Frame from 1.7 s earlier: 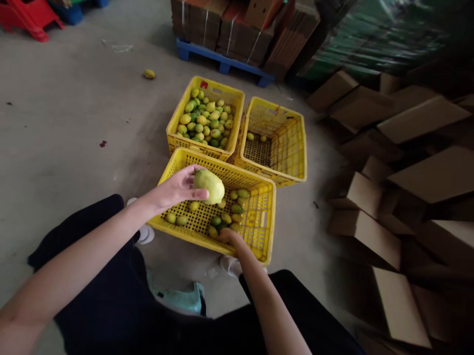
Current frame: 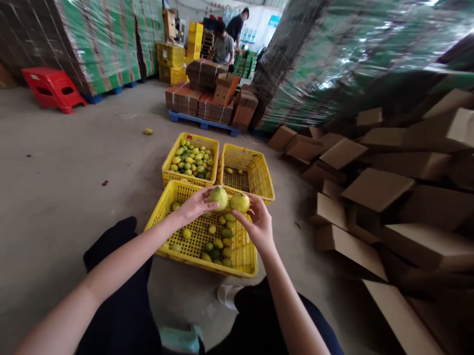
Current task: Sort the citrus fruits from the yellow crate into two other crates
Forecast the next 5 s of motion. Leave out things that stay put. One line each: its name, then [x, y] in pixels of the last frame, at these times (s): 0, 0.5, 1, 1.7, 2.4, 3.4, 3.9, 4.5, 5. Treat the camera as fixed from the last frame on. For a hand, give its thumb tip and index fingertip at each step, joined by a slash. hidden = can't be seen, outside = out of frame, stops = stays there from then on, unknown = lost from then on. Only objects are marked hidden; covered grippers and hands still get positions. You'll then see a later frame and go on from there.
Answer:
large pale green lemon: [218, 199] [210, 195] [209, 192] [216, 198] [216, 197] [200, 189] [203, 195] [221, 194] [231, 199]
round yellow lemon: [240, 203] [233, 193] [226, 189] [234, 191] [234, 191] [228, 195] [215, 193] [201, 192] [205, 190]
left hand: [220, 203]/[221, 188] [215, 206]/[213, 187] [214, 200]/[211, 184] [219, 209]/[220, 189] [219, 207]/[220, 187] [197, 178]/[209, 179] [203, 186]/[208, 178] [196, 175]/[203, 183] [200, 183]/[207, 180]
right hand: [233, 210]/[243, 195] [227, 202]/[236, 186] [224, 195]/[228, 180] [234, 199]/[232, 183] [233, 198]/[233, 181] [234, 189]/[229, 183] [197, 199]/[209, 184] [211, 200]/[220, 184] [232, 192]/[231, 187]

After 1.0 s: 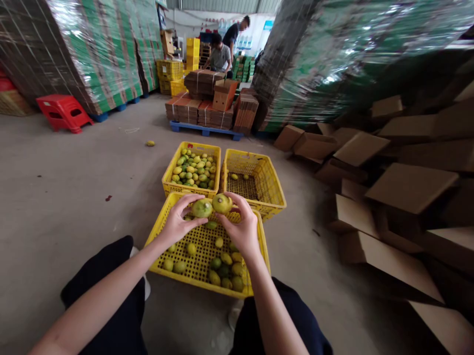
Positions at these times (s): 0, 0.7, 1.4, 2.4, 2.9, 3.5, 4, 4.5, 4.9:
large pale green lemon: [202, 209] [210, 216] [210, 215] [194, 205] [198, 212] [216, 211] [228, 215] [226, 220] [231, 217]
round yellow lemon: [221, 204] [229, 208] [230, 208] [225, 211] [210, 210] [195, 209] [200, 205] [204, 206] [206, 206]
left hand: [208, 219]/[204, 199] [214, 230]/[214, 205] [214, 227]/[214, 203] [190, 193]/[203, 193] [197, 202]/[204, 192] [189, 189]/[196, 198] [195, 198]/[202, 194] [200, 200]/[210, 199] [202, 199]/[210, 198]
right hand: [220, 212]/[222, 195] [231, 216]/[226, 199] [229, 215]/[227, 197] [231, 204]/[226, 197] [190, 217]/[204, 198] [205, 219]/[214, 199] [229, 208]/[228, 201] [227, 205]/[218, 210] [231, 203]/[227, 210]

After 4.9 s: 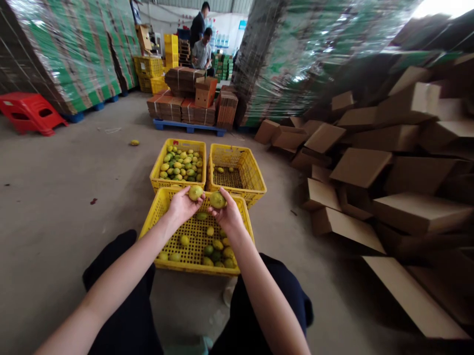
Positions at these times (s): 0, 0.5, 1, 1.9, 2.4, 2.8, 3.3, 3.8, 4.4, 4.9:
round yellow lemon: [196, 193] [200, 196] [201, 192] [207, 191] [193, 195] [196, 195] [191, 192] [192, 193] [192, 193] [192, 189]
left hand: [191, 188]/[199, 186] [196, 189]/[202, 187] [204, 194]/[197, 182] [203, 196]/[205, 179] [191, 186]/[196, 183] [192, 185]/[195, 176] [186, 182]/[191, 171] [187, 183]/[191, 173] [187, 184]/[190, 174] [186, 178]/[192, 169]
right hand: [218, 188]/[214, 194] [222, 189]/[217, 193] [219, 191]/[227, 192] [223, 191]/[217, 186] [225, 191]/[219, 188] [229, 188]/[229, 183] [219, 187]/[215, 183] [220, 187]/[214, 184] [218, 187]/[214, 184] [221, 184]/[222, 180]

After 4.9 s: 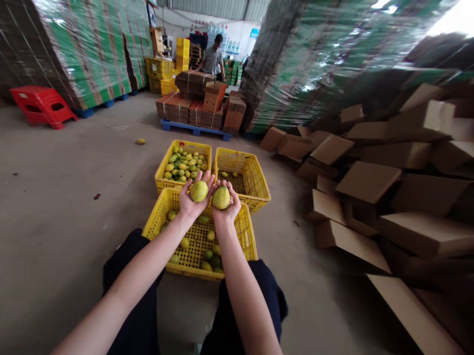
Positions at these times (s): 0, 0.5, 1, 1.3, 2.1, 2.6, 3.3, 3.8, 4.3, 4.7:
large pale green lemon: [221, 198] [220, 197] [218, 199] [224, 198] [287, 224] [235, 238] [231, 174] stops
left hand: [193, 180]/[200, 171] [193, 182]/[199, 172] [194, 183]/[198, 173] [199, 190]/[204, 181] unknown
right hand: [228, 188]/[229, 185] [229, 190]/[230, 187] [229, 190]/[229, 188] [239, 191]/[239, 189] [309, 226]/[311, 219] [233, 238]/[232, 239] [248, 218]/[252, 207] [244, 253]/[245, 235] [244, 265]/[241, 254] [247, 257]/[241, 263]

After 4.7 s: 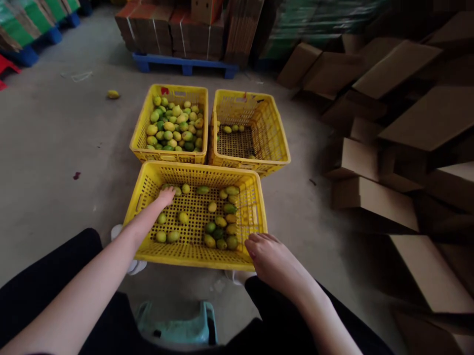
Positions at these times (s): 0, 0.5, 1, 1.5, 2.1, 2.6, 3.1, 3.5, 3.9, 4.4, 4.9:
large green lemon: hidden hidden hidden [169, 227] [162, 250] [149, 200] [141, 209] [154, 212] [174, 207] [187, 226] [177, 241]
light green lemon: hidden hidden hidden hidden hidden hidden [211, 205] [203, 208] [211, 195] [222, 239] [232, 249]
left hand: [179, 197]/[178, 191] [177, 206]/[176, 199] [182, 213]/[185, 205] [186, 228]/[186, 220] [168, 226]/[171, 227] [145, 185]/[153, 187] [139, 193]/[144, 192] [154, 197]/[158, 198] [177, 211]/[180, 184] [191, 257]/[195, 205] [161, 271]/[180, 203]
right hand: [256, 250]/[248, 256] [246, 239]/[240, 233] [230, 242]/[228, 237] [229, 242]/[228, 234] [220, 247]/[220, 234] unknown

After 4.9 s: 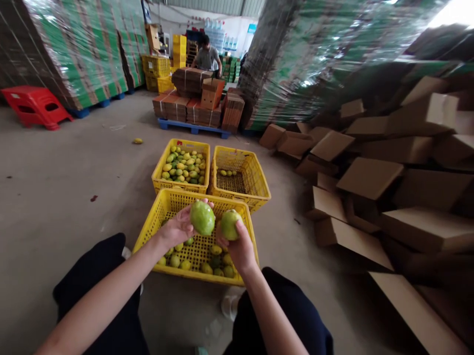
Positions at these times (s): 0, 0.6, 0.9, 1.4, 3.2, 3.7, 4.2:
large green lemon: [202, 218] [184, 216] [182, 220] [183, 246] [220, 230] [224, 218] [225, 222]
light green lemon: [230, 225] [225, 226] [220, 224] [189, 223] [191, 206] [204, 210] [186, 212]
left hand: [195, 228]/[203, 201] [183, 195]/[202, 198] [184, 203]/[188, 208] [189, 213]/[195, 212] [190, 200]/[202, 203] [208, 221]/[203, 201] [185, 201]/[190, 200]
right hand: [233, 218]/[225, 222] [230, 214]/[212, 223] [216, 217]/[218, 213] [177, 251]/[178, 229] [222, 216]/[218, 220] [218, 222]/[227, 207] [232, 216]/[223, 204]

